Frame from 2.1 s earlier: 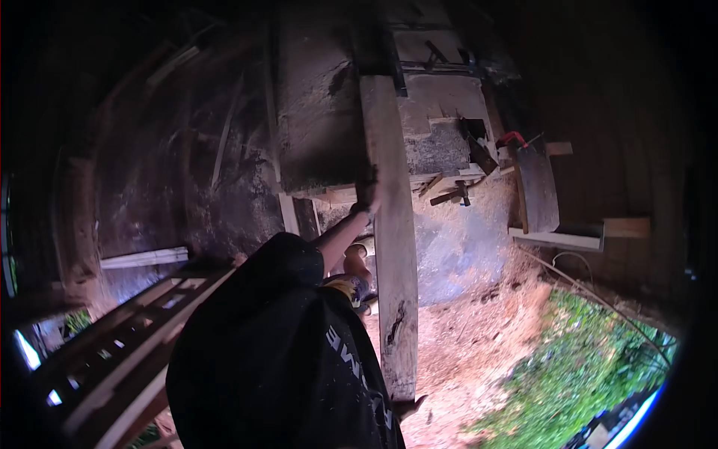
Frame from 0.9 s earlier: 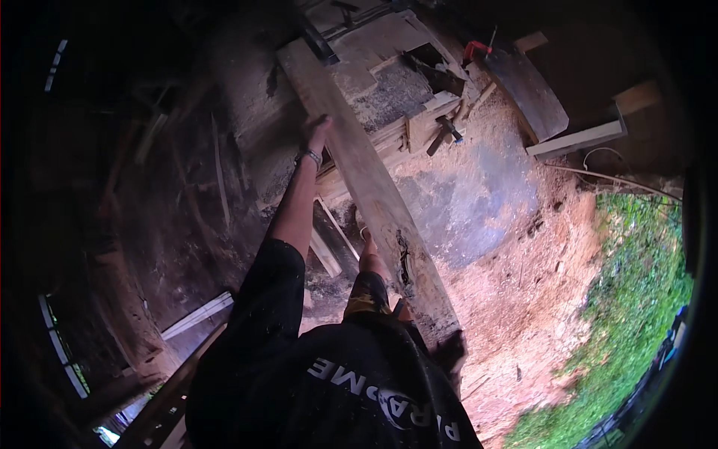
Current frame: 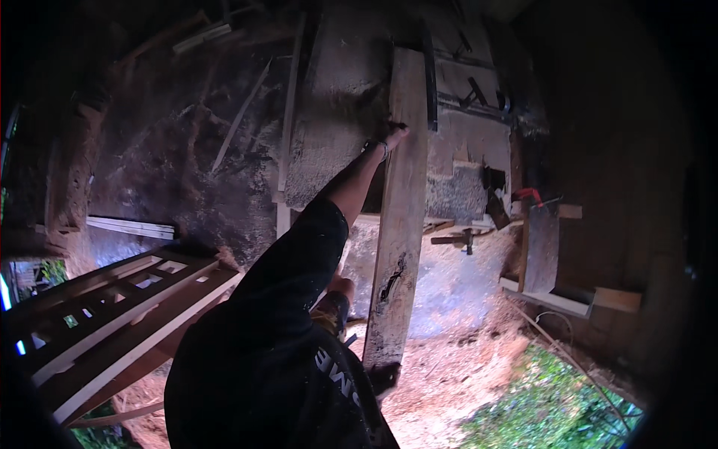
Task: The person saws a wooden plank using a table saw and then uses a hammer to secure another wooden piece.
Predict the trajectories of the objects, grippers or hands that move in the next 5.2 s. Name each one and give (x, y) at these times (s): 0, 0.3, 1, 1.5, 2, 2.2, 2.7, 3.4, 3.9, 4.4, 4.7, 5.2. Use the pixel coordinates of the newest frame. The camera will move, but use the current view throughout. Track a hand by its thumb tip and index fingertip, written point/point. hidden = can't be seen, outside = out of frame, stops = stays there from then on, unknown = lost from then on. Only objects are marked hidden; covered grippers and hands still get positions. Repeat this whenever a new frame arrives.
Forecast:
wooden plank with dark knot: (404, 202) (410, 187) (434, 178) (421, 130) (407, 104) (394, 73) (404, 39) (401, 9) outside outside outside (303, 71)
left hand: (414, 131)/(407, 126) (409, 123)/(406, 124) (398, 143)/(398, 151) (403, 157)/(395, 151) (404, 172)/(397, 162) (400, 138)/(392, 128) (309, 101)/(301, 92) (303, 100)/(295, 104) (309, 100)/(300, 106) (313, 108)/(304, 112) (314, 104)/(303, 109) (294, 146)/(278, 142)
right hand: (402, 369)/(392, 365) (409, 357)/(400, 354) (399, 318)/(410, 313) (404, 285)/(426, 266) (404, 244)/(413, 210) (404, 202)/(410, 167) (413, 133)/(422, 105) (413, 72)/(413, 43) outside outside (329, 8)/(348, 9) (269, 223)/(281, 185)

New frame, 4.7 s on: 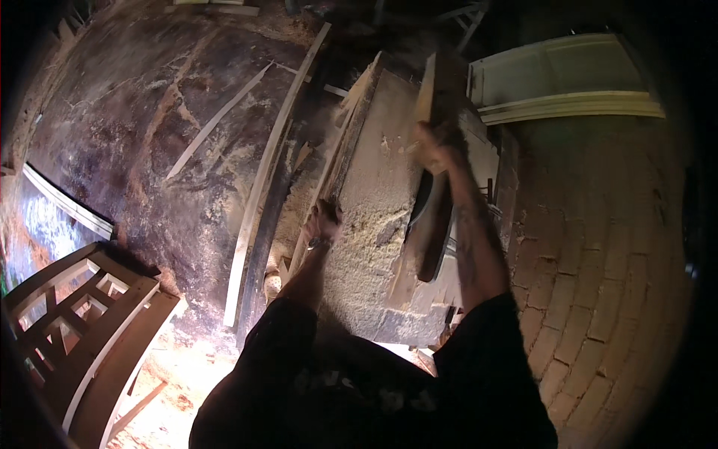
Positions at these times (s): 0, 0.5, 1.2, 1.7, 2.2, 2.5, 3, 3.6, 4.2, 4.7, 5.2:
wooden plank with dark knot: (442, 107) (332, 185) (240, 299) (230, 283) (240, 238) (260, 233) (269, 199) stops
left hand: (330, 208)/(313, 203) (314, 271)/(288, 247) (221, 398)/(207, 387) (215, 382)/(206, 378) (229, 289)/(229, 284) (253, 264)/(248, 266) (226, 378)/(225, 375) (211, 372)/(215, 378) (214, 326)/(220, 333) (294, 343)/(294, 346) (355, 254)/(349, 238)
right hand: (404, 127)/(416, 130) (283, 342)/(304, 316) (272, 340)/(263, 343) (250, 312)/(241, 306) (267, 318)/(263, 316) (350, 360)/(347, 358) (344, 408)/(340, 407) (352, 363)/(345, 358) (357, 402)/(349, 402) (431, 345)/(427, 341) (460, 239)/(462, 230)

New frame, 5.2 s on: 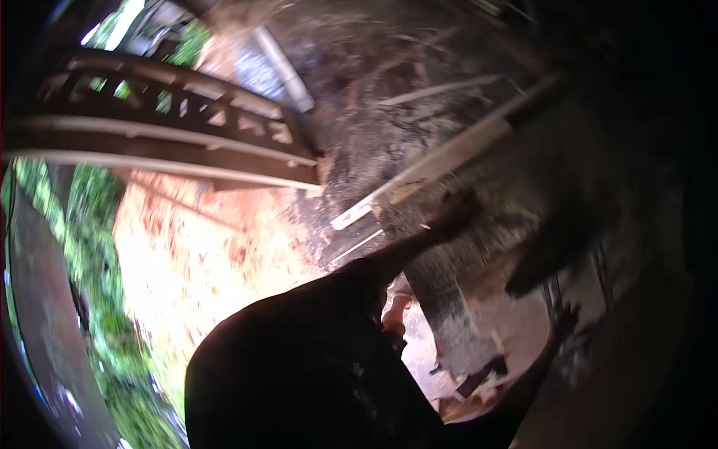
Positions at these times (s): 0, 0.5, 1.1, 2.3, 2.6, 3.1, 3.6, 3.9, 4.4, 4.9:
left hand: (474, 217)/(480, 200) (481, 190)/(481, 166) (479, 189)/(483, 167) (475, 196)/(478, 167) (472, 193)/(477, 169) (478, 193)/(481, 168) (473, 191)/(476, 167) (474, 199)/(479, 174) (479, 191)/(481, 166) (478, 193)/(478, 172)
right hand: (565, 311)/(573, 303) (559, 321)/(570, 313) (557, 308)/(561, 309) (611, 269)/(608, 268) (606, 252)/(612, 253) (606, 254)/(613, 255) (611, 270)/(624, 264) (606, 266)/(620, 259) (603, 252)/(613, 245) (605, 259)/(608, 247)

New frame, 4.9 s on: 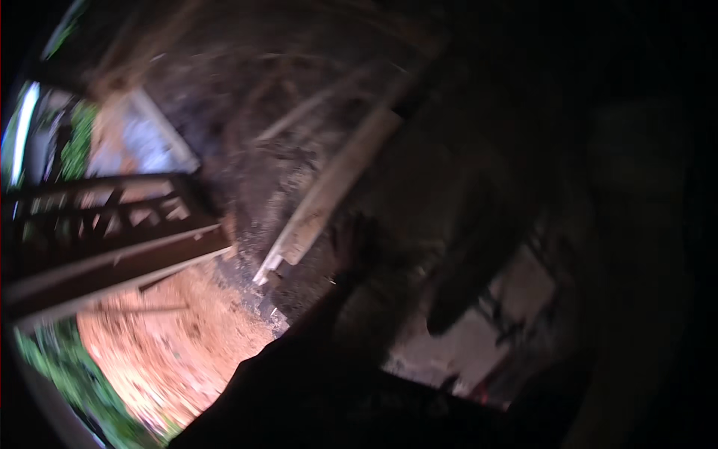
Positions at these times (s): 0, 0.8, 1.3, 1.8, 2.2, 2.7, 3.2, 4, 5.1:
long dark saw fence: (477, 264) (477, 264) (477, 264) (477, 264) (477, 264) (491, 257) (486, 261) (475, 259) (481, 259)
right hand: (550, 245)/(551, 230) (563, 255)/(567, 240) (523, 314)/(519, 302) (556, 245)/(557, 239) (554, 278)/(546, 282) (536, 262)/(523, 271) (533, 285)/(523, 291) (530, 258)/(520, 264) (529, 260)/(520, 269)

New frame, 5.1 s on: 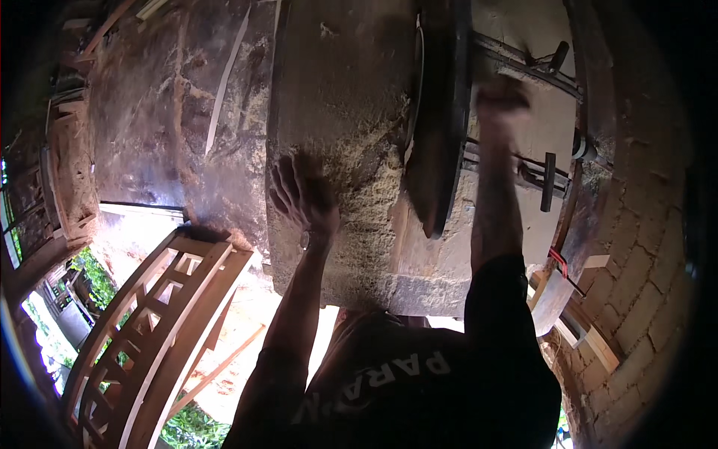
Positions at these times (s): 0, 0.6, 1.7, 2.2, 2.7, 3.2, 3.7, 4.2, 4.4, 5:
dark T-shaped clamp handle: (558, 57) (558, 57) (558, 57) (558, 57) (558, 57) (533, 47) (537, 52) (541, 57) (545, 52) (538, 51)
right hand: (512, 82)/(508, 98) (513, 225)/(501, 231) (556, 164)/(557, 144) (547, 160)/(552, 148) (540, 169)/(543, 160) (492, 4)/(509, 20) outside outside (552, 60)/(541, 35) (538, 46)/(545, 39)

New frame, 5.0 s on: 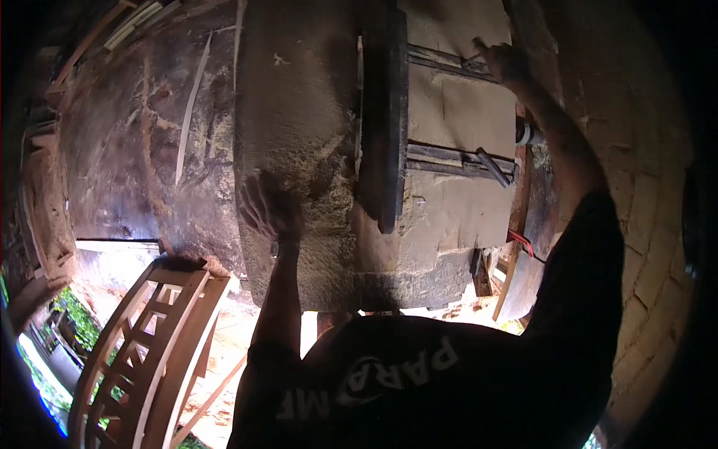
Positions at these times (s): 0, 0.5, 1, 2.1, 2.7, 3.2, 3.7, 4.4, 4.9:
dark T-shaped clamp handle: (487, 54) (486, 48) (495, 54) (515, 51) hidden hidden hidden hidden hidden
left hand: (287, 185)/(265, 168) (284, 184)/(263, 168) (289, 184)/(262, 167) (284, 183)/(256, 168) (210, 281)/(213, 275) (182, 338)/(195, 344) (49, 200)/(45, 187) (50, 86)/(52, 86) (103, 14)/(104, 15)
right hand: (488, 50)/(494, 42) (480, 51)/(496, 49) (508, 67)/(492, 40) (506, 62)/(501, 45) (329, 255)/(331, 252) (163, 178)/(167, 177) (45, 196)/(44, 190) (110, 72)/(113, 74) (80, 99)/(82, 103)

